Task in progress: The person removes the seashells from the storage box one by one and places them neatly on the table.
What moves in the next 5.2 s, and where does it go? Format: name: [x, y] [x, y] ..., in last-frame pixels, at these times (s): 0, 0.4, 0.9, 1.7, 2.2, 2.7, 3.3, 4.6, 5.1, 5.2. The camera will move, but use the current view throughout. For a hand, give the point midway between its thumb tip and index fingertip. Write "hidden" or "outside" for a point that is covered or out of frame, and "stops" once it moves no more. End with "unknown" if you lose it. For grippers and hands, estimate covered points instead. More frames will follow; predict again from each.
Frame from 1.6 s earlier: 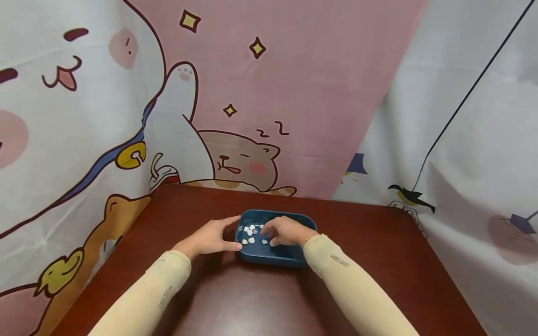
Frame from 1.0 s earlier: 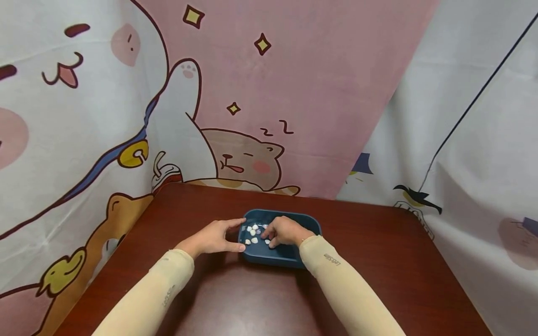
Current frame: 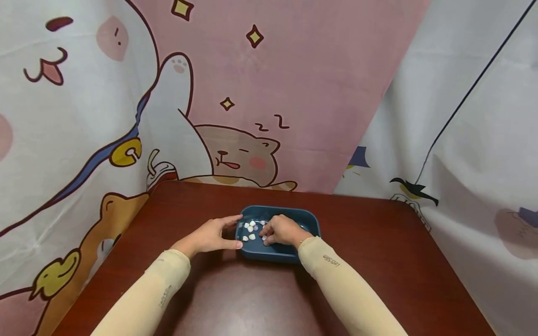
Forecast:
small white seashell: [264, 238] hidden hidden [269, 237] [320, 220] [342, 239] [329, 247] hidden [329, 247] [329, 247]
right hand: [267, 241] [267, 241] [266, 242] [271, 237] [324, 222] [347, 240] [333, 249] [280, 223] [256, 237] [256, 237]

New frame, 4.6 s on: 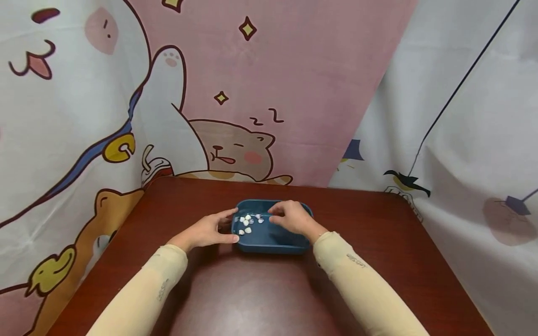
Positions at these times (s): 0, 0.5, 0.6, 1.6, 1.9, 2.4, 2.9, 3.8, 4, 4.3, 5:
small white seashell: [248, 231] [247, 231] [247, 230] [270, 230] [269, 230] [267, 231] [268, 229] [267, 230] [268, 225] [301, 209] [332, 238]
right hand: [275, 217] [252, 231] [252, 231] [276, 230] [274, 232] [270, 231] [271, 230] [270, 232] [273, 226] [305, 212] [338, 241]

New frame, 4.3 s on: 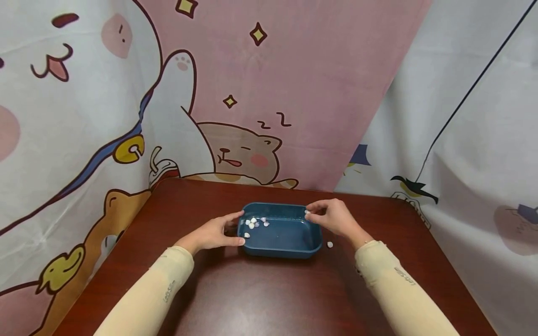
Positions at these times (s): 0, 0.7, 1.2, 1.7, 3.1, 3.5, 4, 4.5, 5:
small white seashell: [308, 213] [338, 242] stops
small white seashell: [247, 235] [247, 235] [247, 235] [247, 235] [247, 235] [247, 235] [266, 235] [279, 222] [347, 228]
right hand: [312, 215] [344, 246] [341, 247] [342, 248] [253, 236] [250, 237] [269, 237] [284, 225] [352, 231]

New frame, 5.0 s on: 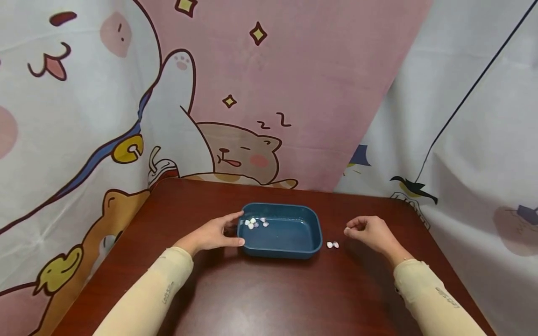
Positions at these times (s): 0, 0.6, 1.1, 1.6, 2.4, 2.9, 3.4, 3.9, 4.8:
small white seashell: [347, 229] [344, 244] stops
small pale lilac seashell: [266, 224] [266, 224] [266, 224] [266, 224] [266, 224] [264, 224] [267, 229] [290, 226] [335, 222]
right hand: [352, 231] [349, 247] [348, 248] [349, 247] [288, 221] [273, 220] [271, 229] [272, 231] [339, 223]

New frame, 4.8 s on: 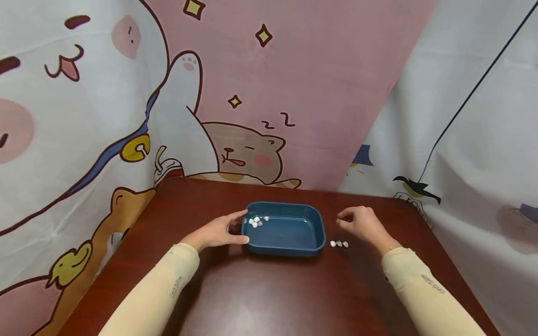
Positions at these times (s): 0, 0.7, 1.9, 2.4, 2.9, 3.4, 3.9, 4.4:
small pale lilac seashell: [339, 220] [352, 245] stops
small purple and white seashell: [266, 218] [266, 218] [266, 219] [266, 223] [268, 228] [276, 230] stops
right hand: [342, 222] [356, 247] [271, 223] [269, 226] [272, 228] [279, 230] stops

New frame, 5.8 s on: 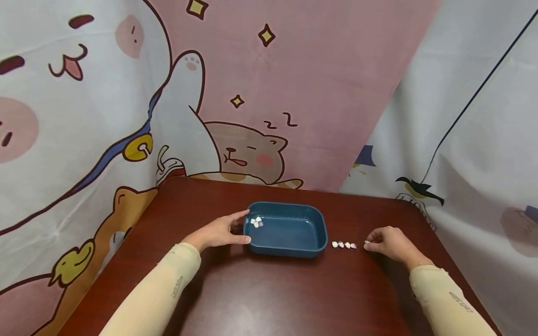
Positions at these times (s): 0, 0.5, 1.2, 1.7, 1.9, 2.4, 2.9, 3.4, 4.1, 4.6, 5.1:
small lavender seashell: [261, 224] [261, 224] [261, 224] [261, 223] [265, 225] [273, 229] [284, 231] stops
right hand: [373, 246] [367, 250] [356, 228] [264, 225] [264, 223] [277, 230] [289, 223] [290, 227] [287, 231] stops

